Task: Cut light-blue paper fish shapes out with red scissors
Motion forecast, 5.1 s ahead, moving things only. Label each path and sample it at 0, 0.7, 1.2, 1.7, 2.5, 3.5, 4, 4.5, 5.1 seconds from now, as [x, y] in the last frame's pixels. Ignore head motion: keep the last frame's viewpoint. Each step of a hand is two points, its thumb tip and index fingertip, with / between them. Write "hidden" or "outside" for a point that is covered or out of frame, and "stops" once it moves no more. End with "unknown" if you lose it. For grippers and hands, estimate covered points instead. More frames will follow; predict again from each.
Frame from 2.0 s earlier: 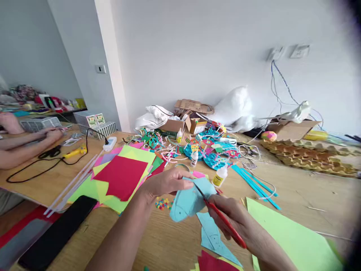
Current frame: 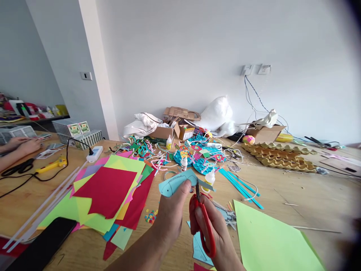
right hand: [195, 204]/[193, 219] [195, 202]/[195, 220] [195, 201]/[196, 219] [193, 202]/[192, 222] [194, 202]/[194, 220] [194, 202]/[194, 223] [194, 202]/[194, 222] [195, 202]/[195, 223] [194, 205]/[196, 227]

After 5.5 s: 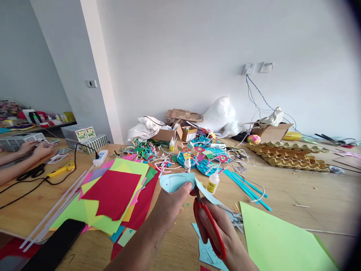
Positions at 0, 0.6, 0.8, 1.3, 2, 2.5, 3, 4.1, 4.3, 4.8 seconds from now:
red-handled scissors: [206, 218] [206, 218] [206, 219] [206, 217] [204, 223] [204, 219] [205, 220] [204, 223] stops
light-blue paper fish: [178, 181] [178, 180] [177, 180] [177, 180] [173, 179] [178, 173] [177, 173] [175, 175] stops
left hand: [192, 181]/[197, 186] [191, 182]/[195, 186] [190, 182]/[194, 187] [190, 184]/[194, 190] [185, 189]/[190, 194] [191, 181]/[194, 185] [190, 183]/[192, 187] [184, 189]/[183, 191] [184, 190]/[183, 193] [184, 191]/[181, 193]
right hand: [197, 204]/[198, 226] [196, 205]/[197, 225] [196, 205]/[196, 226] [196, 206]/[195, 225] [192, 209]/[197, 228] [195, 205]/[195, 223] [194, 206]/[195, 225] [192, 210]/[199, 230] [192, 211]/[198, 231] [192, 211]/[202, 233]

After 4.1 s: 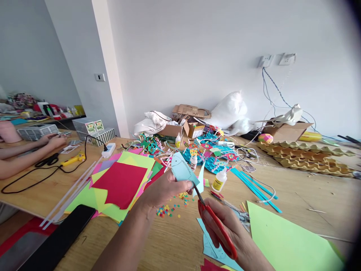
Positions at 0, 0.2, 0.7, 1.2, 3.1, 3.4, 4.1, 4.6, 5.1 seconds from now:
light-blue paper fish: [183, 169] [183, 170] [182, 170] [188, 168] hidden [191, 167] [191, 169] [188, 171] [187, 169]
right hand: [200, 206]/[206, 225] [200, 206]/[205, 226] [200, 206]/[209, 228] [200, 205]/[207, 225] [203, 205]/[207, 226] [201, 205]/[209, 226] [200, 204]/[209, 225] [198, 206]/[211, 226] [196, 204]/[198, 224]

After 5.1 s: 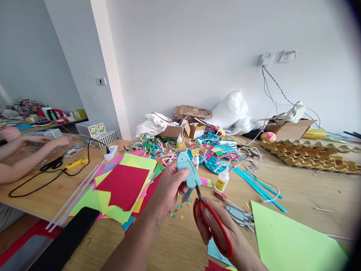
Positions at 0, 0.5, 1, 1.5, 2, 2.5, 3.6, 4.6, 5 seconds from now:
red-handled scissors: [209, 218] [217, 219] [216, 218] [218, 217] [218, 216] [215, 217] [217, 219] [216, 234] [226, 233]
light-blue paper fish: [188, 170] [195, 179] [195, 178] [197, 178] [197, 179] [196, 181] [197, 183] [191, 191] [180, 209]
left hand: [191, 168]/[187, 174] [201, 179]/[192, 187] [200, 178]/[194, 189] [206, 180]/[198, 191] [206, 180]/[200, 193] [207, 179]/[201, 191] [210, 184]/[209, 195] [203, 194]/[208, 197] [192, 214]/[195, 214]
right hand: [198, 204]/[201, 225] [208, 199]/[203, 218] [209, 202]/[202, 219] [209, 202]/[202, 213] [208, 200]/[202, 211] [208, 202]/[206, 222] [208, 203]/[207, 219] [208, 217]/[209, 239] [216, 219]/[218, 243]

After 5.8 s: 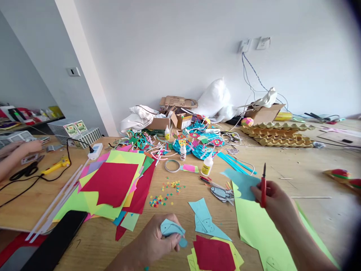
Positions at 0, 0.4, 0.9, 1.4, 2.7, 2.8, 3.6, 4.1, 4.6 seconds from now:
red-handled scissors: [234, 187] [245, 171] [234, 169] [240, 170] [209, 172] [204, 173] [199, 176] [197, 178] [182, 202]
light-blue paper fish: [173, 230] [175, 233] [179, 221] [182, 204] [188, 175] [180, 166] [174, 165] [176, 166] [164, 161]
light-blue paper offcut: [216, 187] [232, 174] [225, 173] [221, 174] stops
left hand: [180, 238]/[181, 238] [175, 241]/[178, 239] [178, 228]/[177, 228] [182, 209]/[181, 212] [190, 177]/[191, 180] [182, 169]/[182, 172] [178, 166]/[175, 175] [180, 169]/[176, 178] [168, 163]/[166, 173]

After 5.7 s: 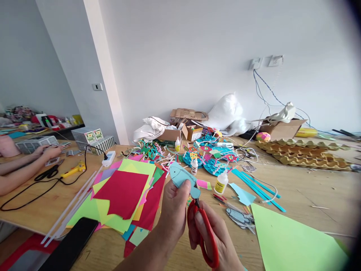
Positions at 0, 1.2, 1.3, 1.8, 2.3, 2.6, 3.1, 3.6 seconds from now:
red-handled scissors: [202, 227] [203, 224] [203, 224] [206, 223] [211, 224] stops
right hand: [193, 211]/[191, 229] [194, 207]/[194, 228] [195, 207]/[195, 228] [194, 206]/[197, 227] [196, 207]/[207, 228] [196, 209]/[208, 229] [197, 208]/[207, 231] [197, 210]/[210, 229]

